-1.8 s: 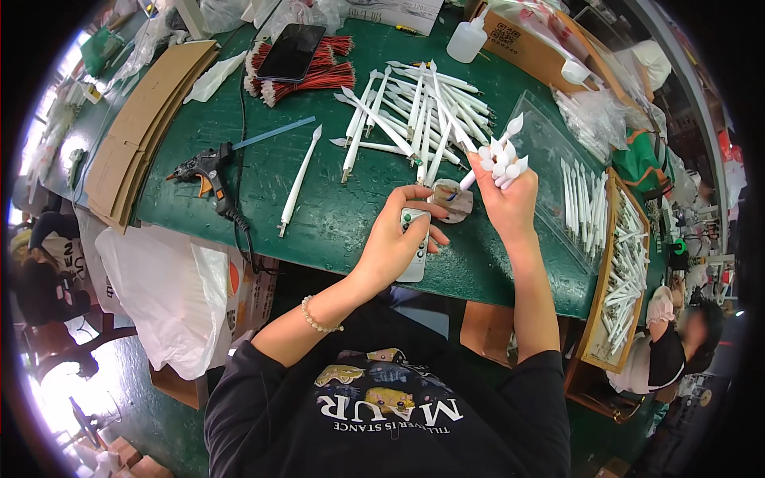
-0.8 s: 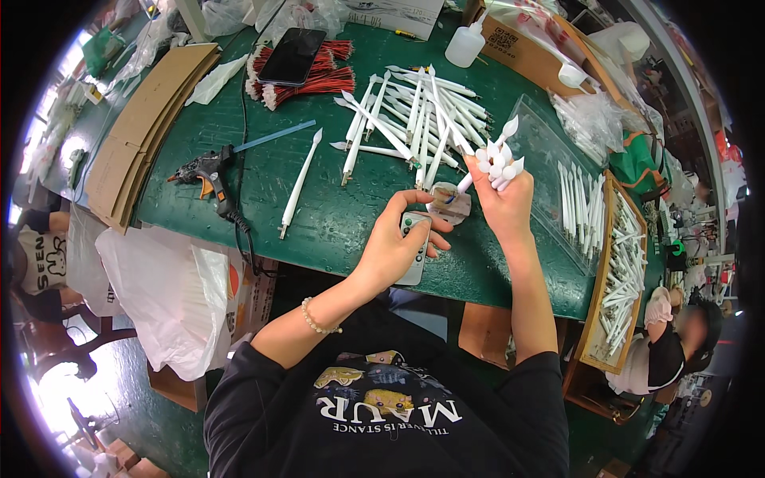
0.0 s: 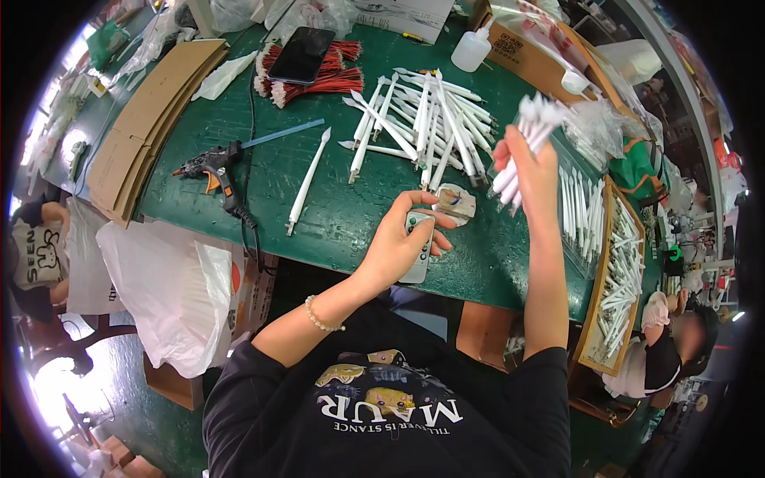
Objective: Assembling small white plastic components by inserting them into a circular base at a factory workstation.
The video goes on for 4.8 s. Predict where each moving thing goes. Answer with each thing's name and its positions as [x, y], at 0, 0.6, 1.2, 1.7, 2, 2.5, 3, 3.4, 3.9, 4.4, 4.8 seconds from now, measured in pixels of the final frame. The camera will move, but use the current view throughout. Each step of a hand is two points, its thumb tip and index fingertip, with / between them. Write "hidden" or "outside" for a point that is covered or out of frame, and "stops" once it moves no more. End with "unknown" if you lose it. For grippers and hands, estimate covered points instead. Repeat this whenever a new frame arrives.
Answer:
bunch of white LED taper candles: [524, 153] [542, 203] [535, 197] [539, 199] [535, 188] [529, 179] [528, 177] [523, 176] [522, 177] [511, 166] [512, 167]
right hand: [512, 131]/[505, 142] [527, 180]/[526, 181] [517, 178]/[511, 178] [523, 177]/[522, 178] [519, 162]/[520, 168] [516, 152]/[515, 162] [517, 150]/[516, 159] [499, 159]/[505, 162] [498, 159]/[500, 166] [488, 152]/[491, 161] [489, 153]/[492, 161]

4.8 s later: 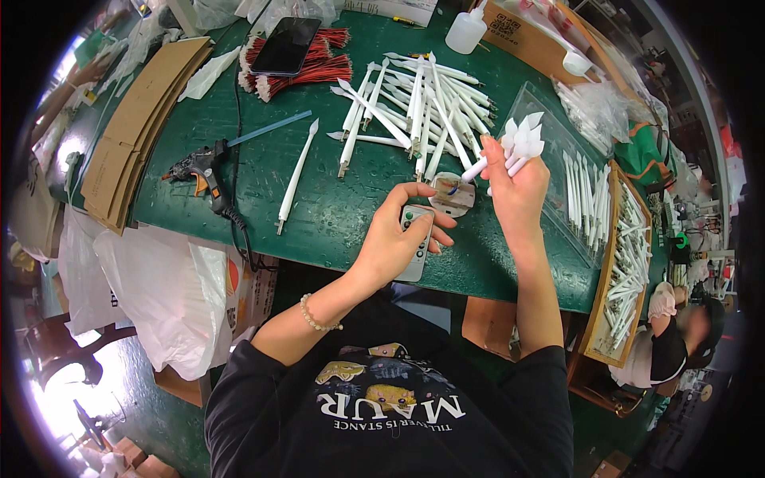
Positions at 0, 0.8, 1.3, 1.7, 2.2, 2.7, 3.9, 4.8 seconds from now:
bunch of white LED taper candles: [512, 153] [536, 177] [533, 187] [546, 183] [521, 168] [507, 160] [502, 154] [547, 188]
right hand: [485, 139]/[490, 147] [521, 152]/[510, 147] [510, 176]/[509, 177] [519, 171]/[517, 169] [486, 163]/[493, 177] [473, 157]/[481, 174] [466, 156]/[476, 172] [525, 175]/[518, 165]

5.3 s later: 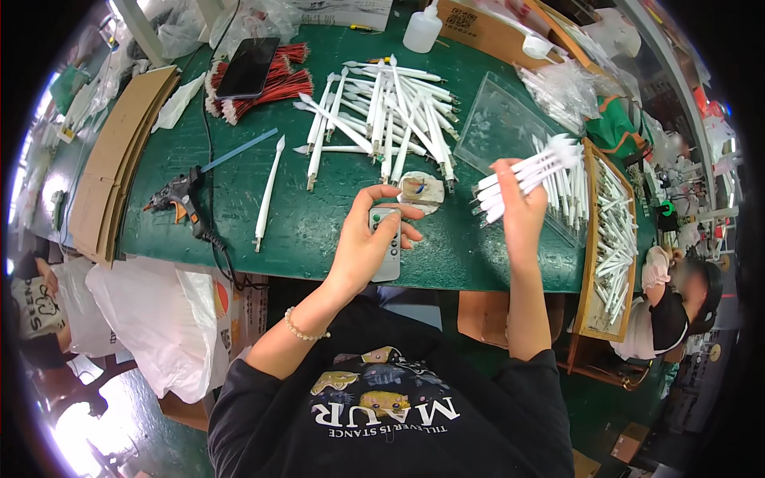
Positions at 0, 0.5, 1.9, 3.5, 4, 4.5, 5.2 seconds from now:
bunch of white LED taper candles: [525, 179] [486, 162] [469, 155] [458, 147] stops
right hand: [499, 166]/[492, 167] [453, 163]/[455, 167] [436, 162]/[441, 165] [430, 156]/[434, 158] stops

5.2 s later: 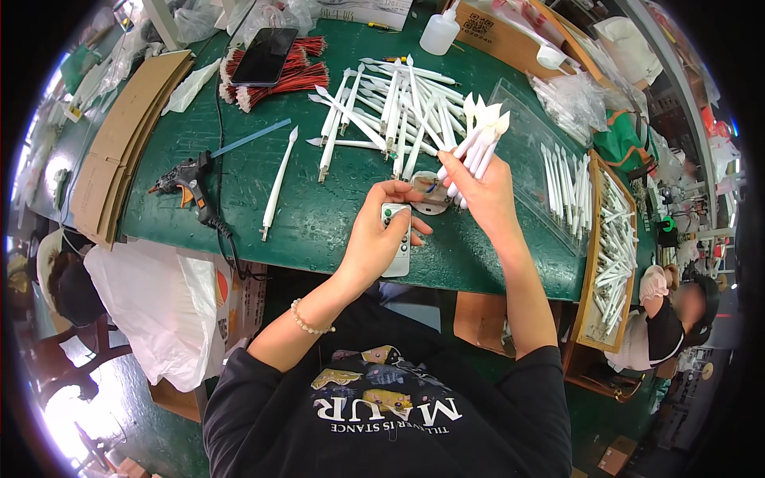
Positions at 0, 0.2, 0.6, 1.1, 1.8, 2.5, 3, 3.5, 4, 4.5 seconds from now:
bunch of white LED taper candles: [473, 149] [474, 150] [472, 150] [470, 152] [470, 150] [493, 129] [507, 171] [509, 173] [489, 169] [477, 162]
right hand: [444, 157]/[446, 158] [444, 157]/[446, 160] [443, 159]/[447, 162] [440, 159]/[446, 165] [440, 158]/[446, 164] [479, 116]/[476, 133] [480, 163]/[481, 167] [490, 158]/[485, 163] [460, 161]/[460, 167] [452, 158]/[452, 163]

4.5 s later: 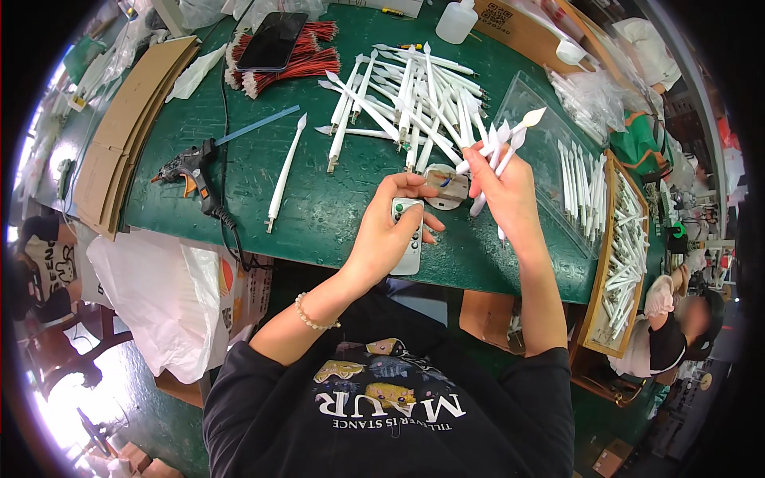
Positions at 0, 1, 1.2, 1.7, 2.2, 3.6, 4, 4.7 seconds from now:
bunch of white LED taper candles: [495, 158] [490, 157] [489, 156] [488, 154] [514, 138] [506, 163] [494, 155] [487, 150]
right hand: [469, 152]/[469, 157] [462, 155]/[463, 159] [462, 153]/[462, 157] [463, 151]/[464, 156] [491, 117]/[486, 131] [472, 155]/[474, 161] [460, 152]/[465, 160] [454, 151]/[461, 157]

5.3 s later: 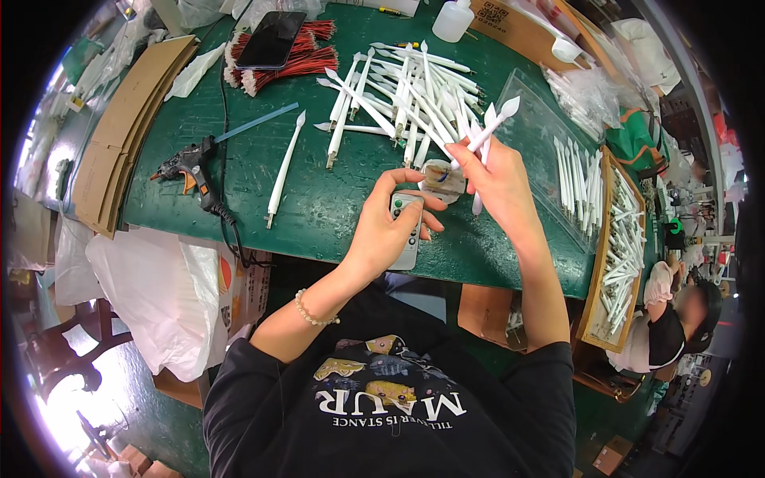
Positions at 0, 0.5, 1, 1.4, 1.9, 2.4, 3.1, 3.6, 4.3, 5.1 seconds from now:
bunch of white LED taper candles: [482, 143] [497, 116] [535, 185] [530, 165] [488, 147] [482, 144] [476, 141] [477, 141] [516, 125] [510, 166]
right hand: [452, 146]/[458, 153] [475, 96]/[478, 107] [522, 171]/[507, 171] [514, 156]/[495, 160] [475, 149]/[474, 149] [470, 148]/[466, 149] [462, 149]/[462, 141] [462, 149]/[461, 141] [501, 111]/[482, 125] [495, 160]/[489, 166]

